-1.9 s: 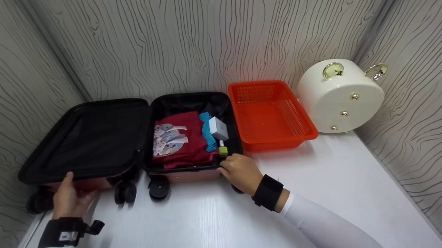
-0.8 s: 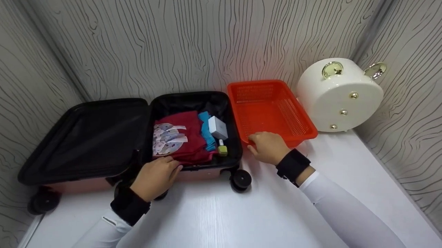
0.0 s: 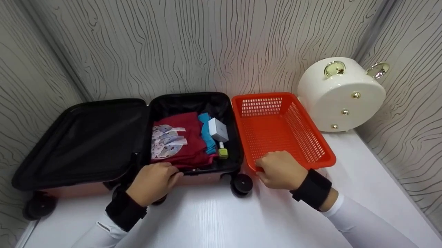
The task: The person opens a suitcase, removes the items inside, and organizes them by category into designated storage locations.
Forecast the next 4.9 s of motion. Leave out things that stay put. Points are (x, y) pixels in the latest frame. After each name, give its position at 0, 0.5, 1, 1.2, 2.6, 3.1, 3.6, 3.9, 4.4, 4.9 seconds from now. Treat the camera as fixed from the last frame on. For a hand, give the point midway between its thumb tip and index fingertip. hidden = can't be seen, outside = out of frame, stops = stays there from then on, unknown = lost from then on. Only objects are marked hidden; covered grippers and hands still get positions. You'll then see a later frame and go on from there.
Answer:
dark red printed shirt: (179, 140) (179, 140) (179, 140) (179, 140) (181, 141) (180, 141) (180, 141) (181, 139) (187, 127) (208, 105)
left hand: (185, 182) (186, 173) (178, 143) (178, 143) (178, 147) unknown
right hand: (263, 179) (252, 160) (220, 130) (212, 129) (198, 143) (199, 148) (197, 148) (201, 144) (208, 128) (227, 108)

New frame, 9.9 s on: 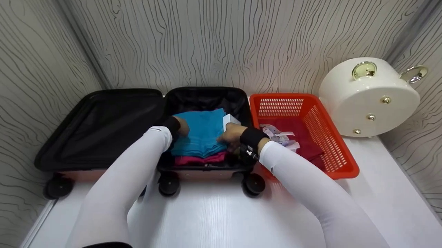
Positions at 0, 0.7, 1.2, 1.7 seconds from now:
left hand: (187, 139) (193, 127) (198, 111) unknown

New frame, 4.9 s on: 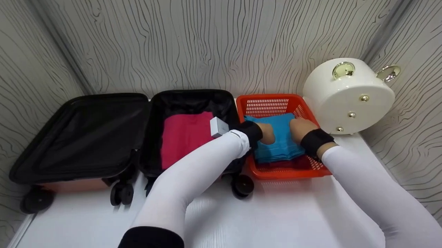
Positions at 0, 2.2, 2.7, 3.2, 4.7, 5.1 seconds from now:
folded pink cloth: (186, 135) (190, 140) (190, 139) (192, 138) (224, 95) (239, 88)
right hand: (300, 139) (216, 150) (215, 152) (217, 155) (230, 114) (253, 107)

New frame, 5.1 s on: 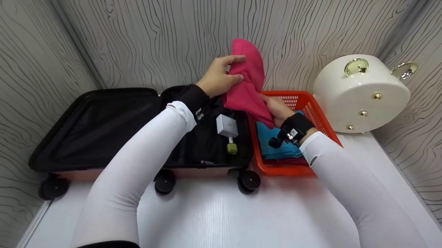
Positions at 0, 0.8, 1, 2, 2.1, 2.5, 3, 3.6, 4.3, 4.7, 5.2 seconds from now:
orange plastic basket: (295, 132) (295, 132) (295, 132) (295, 132) (295, 132) (295, 132) (295, 132) (295, 133) (291, 128) (287, 118) (284, 110)
folded pink cloth: (248, 84) (290, 100) (290, 111) (285, 130) (286, 131) (287, 131) (285, 126) stops
left hand: (250, 74) (271, 100) (274, 112) (275, 137) (275, 136) (270, 133) (251, 151) (229, 175) (226, 175) stops
right hand: (261, 103) (311, 95) (310, 105) unknown

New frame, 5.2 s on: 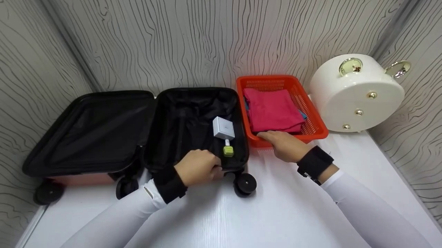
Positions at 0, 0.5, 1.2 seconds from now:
right hand: (268, 148) (266, 142) (293, 113)

